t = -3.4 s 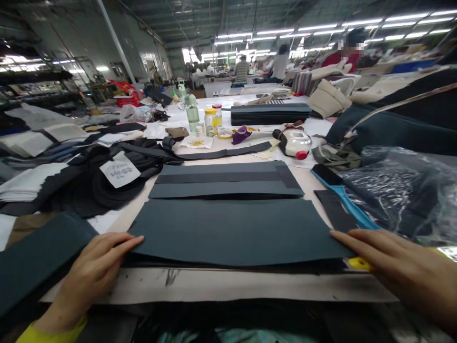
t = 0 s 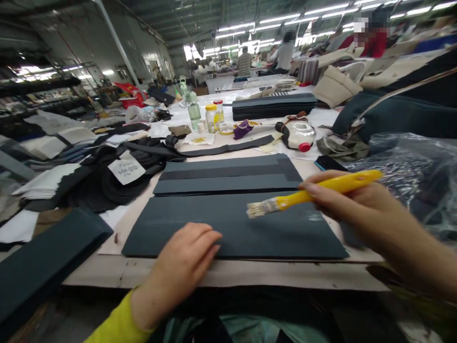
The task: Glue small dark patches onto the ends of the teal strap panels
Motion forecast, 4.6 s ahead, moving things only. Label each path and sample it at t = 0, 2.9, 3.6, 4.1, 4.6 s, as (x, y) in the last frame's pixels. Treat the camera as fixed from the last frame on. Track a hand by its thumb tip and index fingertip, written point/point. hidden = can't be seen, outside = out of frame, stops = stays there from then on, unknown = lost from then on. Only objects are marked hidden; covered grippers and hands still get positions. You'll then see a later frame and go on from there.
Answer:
yellow-handled glue brush: (311, 193) (394, 225) (430, 247) outside (412, 219)
left hand: (212, 247)/(217, 238) (311, 231)/(300, 203) (315, 238)/(302, 205) (309, 224)/(302, 205) (306, 238)/(298, 203)
right hand: (285, 190)/(280, 193) (401, 236)/(375, 219) unknown

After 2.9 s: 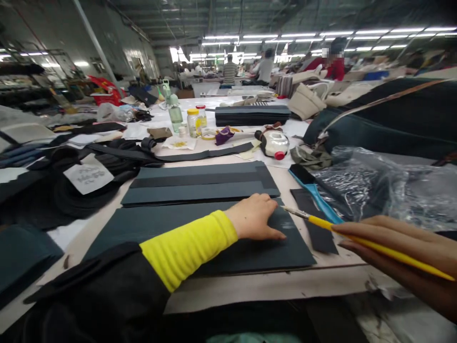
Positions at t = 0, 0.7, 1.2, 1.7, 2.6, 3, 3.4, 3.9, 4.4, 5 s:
yellow-handled glue brush: (350, 235) (379, 254) (399, 267) (363, 231) (415, 256) (435, 266) (428, 264) (368, 267) (363, 263) (359, 265)
small dark patch: (313, 217) (313, 217) (313, 217) (313, 217) (313, 217) (313, 217) (317, 211) (288, 227) stops
left hand: (284, 241)/(275, 211) (287, 247)/(276, 213) (281, 233)/(277, 213) (279, 247)/(273, 211) (279, 240)/(274, 210) (284, 210)/(281, 202) (289, 207)/(286, 203) (283, 211)/(287, 198) (280, 211)/(285, 198) (284, 210)/(287, 211)

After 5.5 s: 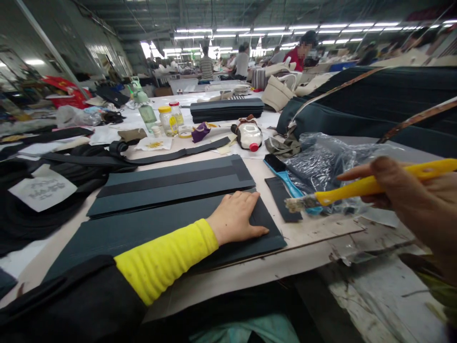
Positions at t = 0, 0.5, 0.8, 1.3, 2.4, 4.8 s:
yellow-handled glue brush: (328, 241) (341, 240) (329, 241) (328, 242) (296, 202) (265, 143)
long dark webbing strip: (171, 155) (171, 155) (171, 155) (171, 155) (171, 155) (143, 155)
left hand: (268, 233)/(261, 196) (253, 202)/(249, 197) (255, 201)/(253, 198) (255, 199)/(252, 199) (266, 234)/(260, 188) (180, 147)/(182, 151)

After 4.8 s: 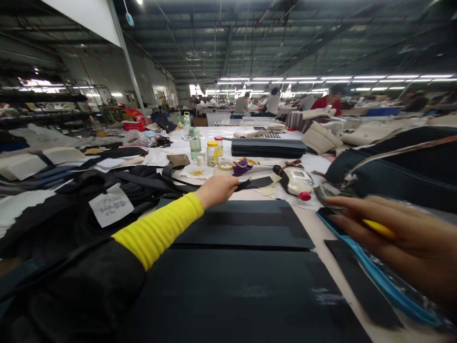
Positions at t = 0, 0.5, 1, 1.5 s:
yellow-handled glue brush: (386, 231) (392, 253) (412, 314) (422, 341)
long dark webbing strip: (200, 189) (215, 213) (222, 219) (226, 222)
left hand: (235, 187)/(235, 190) (247, 223)/(249, 225) (244, 260)/(264, 258) (254, 255)/(256, 257)
right hand: (338, 223)/(323, 203) (323, 239)/(314, 228) (348, 301)/(327, 289) (346, 319)/(324, 302)

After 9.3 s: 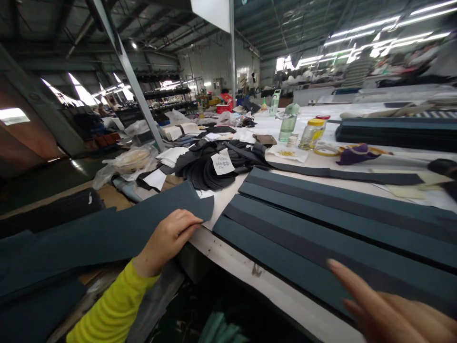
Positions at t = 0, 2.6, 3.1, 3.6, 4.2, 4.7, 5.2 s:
teal strap panel: (100, 238) (333, 271) (319, 261) (314, 256) stops
left hand: (196, 225)/(201, 222) (214, 225)/(220, 222) (220, 235)/(225, 231) (390, 284)/(412, 283) (402, 302)/(413, 299) (407, 318)/(424, 304) (430, 317)/(445, 307)

